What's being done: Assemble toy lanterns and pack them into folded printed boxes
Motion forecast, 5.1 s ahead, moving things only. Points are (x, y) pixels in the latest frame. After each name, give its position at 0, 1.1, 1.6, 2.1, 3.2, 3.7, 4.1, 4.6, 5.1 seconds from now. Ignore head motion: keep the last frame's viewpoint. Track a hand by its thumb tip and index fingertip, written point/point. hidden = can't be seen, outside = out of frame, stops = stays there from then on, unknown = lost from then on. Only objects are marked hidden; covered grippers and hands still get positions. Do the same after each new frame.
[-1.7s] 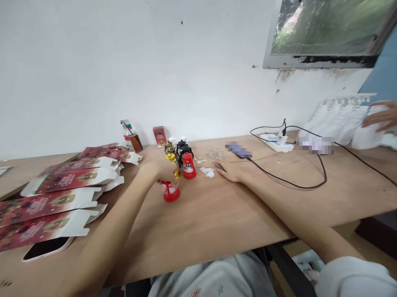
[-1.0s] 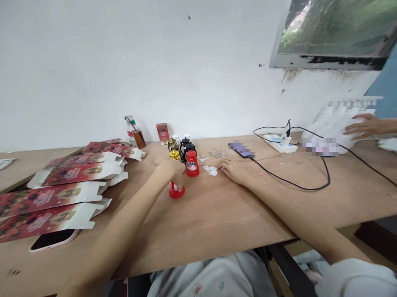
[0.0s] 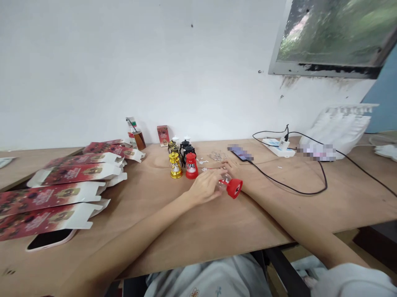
red toy lantern: (227, 185) (200, 186) stops
left hand: (222, 189)/(225, 180) (203, 191)/(200, 178) (205, 194)/(202, 181) (202, 191)/(200, 178) (203, 192)/(203, 180) stops
right hand: (221, 171)/(218, 169) (210, 189)/(207, 190) (207, 191)/(206, 192) (210, 188)/(202, 181) (222, 172)/(222, 173) (219, 169)/(216, 170) (205, 187)/(202, 187) (217, 175)/(212, 173) (218, 172)/(216, 171)

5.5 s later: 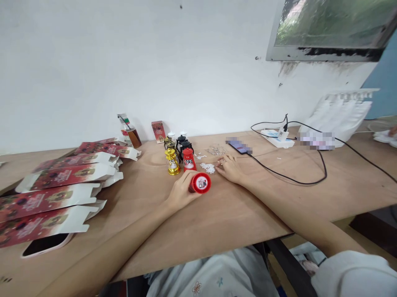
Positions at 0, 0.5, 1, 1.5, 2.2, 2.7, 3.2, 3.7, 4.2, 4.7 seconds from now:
right hand: (217, 167)/(218, 168) (212, 175)/(212, 175) (206, 183)/(203, 185) (206, 191)/(197, 181) (209, 184)/(201, 187) (205, 185)/(211, 187) (204, 188)/(203, 182) (213, 169)/(205, 162) (212, 169)/(210, 168) (214, 169)/(212, 168)

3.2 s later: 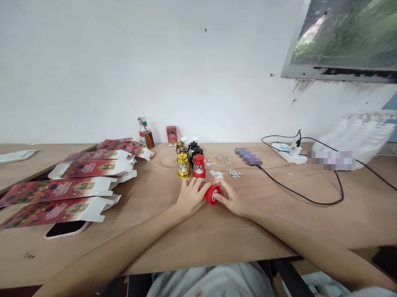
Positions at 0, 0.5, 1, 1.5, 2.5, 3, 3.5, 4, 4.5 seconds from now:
red toy lantern: (210, 193) (209, 190) (209, 191) (208, 185) stops
small white battery cover: hidden hidden hidden hidden (225, 173) (223, 175) (218, 179) (219, 179) (216, 181)
left hand: (209, 195)/(211, 185) (213, 196)/(210, 182) (213, 197)/(211, 183) (211, 194)/(208, 180) (212, 193)/(208, 178) (203, 189)/(208, 174) stops
right hand: (215, 195)/(213, 189) (222, 178)/(216, 170) (222, 177)/(220, 176) (223, 178)/(221, 177) (224, 173)/(226, 171) (223, 176)/(225, 172) (220, 181)/(220, 179) (221, 180)/(219, 178) (221, 183)/(216, 183)

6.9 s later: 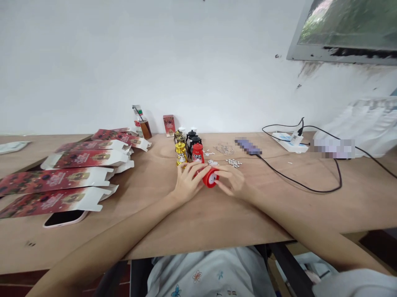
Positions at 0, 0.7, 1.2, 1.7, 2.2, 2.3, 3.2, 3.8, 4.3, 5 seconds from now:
left hand: (205, 177)/(211, 167) (201, 174)/(208, 167) (202, 174)/(208, 168) (201, 174)/(208, 168) (202, 173)/(205, 164) (202, 172)/(205, 164) (201, 176)/(207, 167) (207, 180)/(217, 176) (208, 182)/(219, 179) (205, 181)/(216, 179)
right hand: (217, 182)/(213, 174) (219, 179)/(209, 178) (215, 179)/(212, 175) (214, 179)/(212, 177) (219, 176)/(216, 174) (218, 179)/(216, 175) (226, 161)/(225, 158) (226, 152)/(224, 152) (230, 144)/(229, 146) (235, 141)/(234, 142)

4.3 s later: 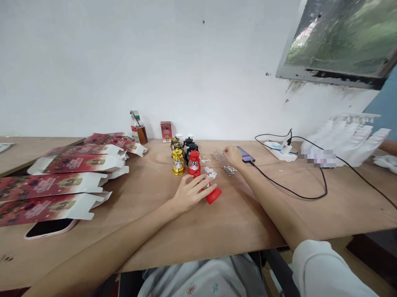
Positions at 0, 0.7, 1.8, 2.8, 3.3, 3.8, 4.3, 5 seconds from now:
red toy lantern: (208, 189) (207, 189) (206, 186) (202, 180) (202, 180) (202, 182) (200, 180) (195, 175)
small white battery cover: hidden hidden (211, 189) (205, 180) (204, 180) (206, 182) (203, 179) (199, 172)
left hand: (205, 189)/(215, 186) (202, 188)/(212, 185) (204, 188)/(207, 178) (205, 186)/(201, 173) (207, 187)/(201, 173) (207, 188)/(201, 174) (205, 186)/(199, 174) (199, 181)/(193, 171)
right hand: (226, 152)/(225, 154) (230, 149)/(230, 149) (208, 160)/(208, 160) (209, 183)/(207, 183) (209, 186)/(206, 186) (209, 186)/(205, 186) (207, 189)/(202, 185) (207, 188)/(199, 175)

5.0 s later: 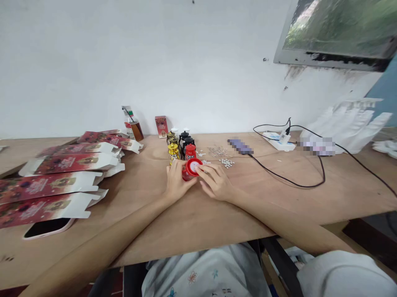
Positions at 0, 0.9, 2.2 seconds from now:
small white battery cover: (195, 167) (197, 169) (201, 173)
right hand: (203, 182)/(194, 169) (217, 153)/(218, 154) (218, 138)/(220, 137)

